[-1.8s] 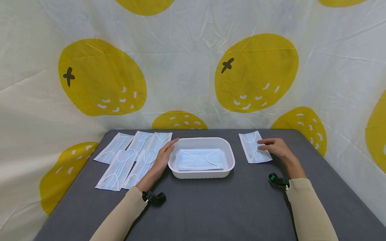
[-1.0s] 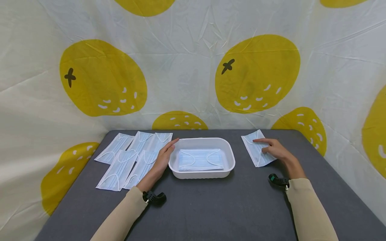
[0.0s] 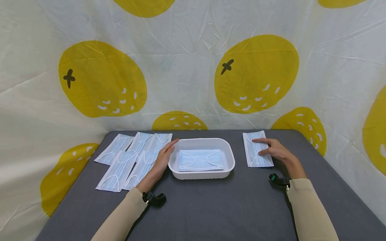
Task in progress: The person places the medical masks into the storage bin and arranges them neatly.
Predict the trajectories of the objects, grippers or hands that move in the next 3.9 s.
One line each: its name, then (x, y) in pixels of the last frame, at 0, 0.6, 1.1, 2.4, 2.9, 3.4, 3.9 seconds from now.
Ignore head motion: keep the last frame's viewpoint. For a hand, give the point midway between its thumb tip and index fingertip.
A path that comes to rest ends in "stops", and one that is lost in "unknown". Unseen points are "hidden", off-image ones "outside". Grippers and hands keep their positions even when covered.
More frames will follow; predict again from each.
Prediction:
light blue medical mask: (258, 149) (257, 146) (257, 142) (249, 133) (236, 135) (217, 137) (207, 145)
right hand: (260, 148) (260, 146) (260, 141) (251, 134) (239, 135) (222, 137) (212, 143)

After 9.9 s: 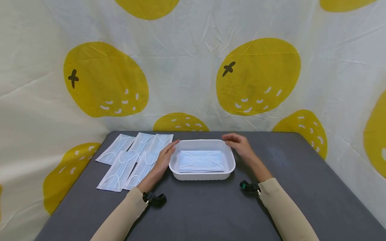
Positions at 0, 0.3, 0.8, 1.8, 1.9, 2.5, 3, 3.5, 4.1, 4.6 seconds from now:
left hand: (180, 144) (180, 143) (180, 143) (170, 137) (166, 136) (141, 129) (118, 136) (113, 145) (114, 144) unknown

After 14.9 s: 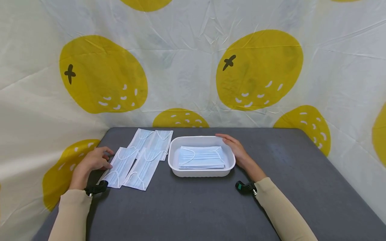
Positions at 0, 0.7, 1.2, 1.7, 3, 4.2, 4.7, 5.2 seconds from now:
light blue medical mask: (119, 167) (118, 162) (117, 159) (117, 159) (115, 149) (134, 137) (148, 139) (163, 141)
left hand: (114, 162) (113, 160) (115, 156) (120, 157) (119, 149) (137, 136) (150, 138) (166, 140)

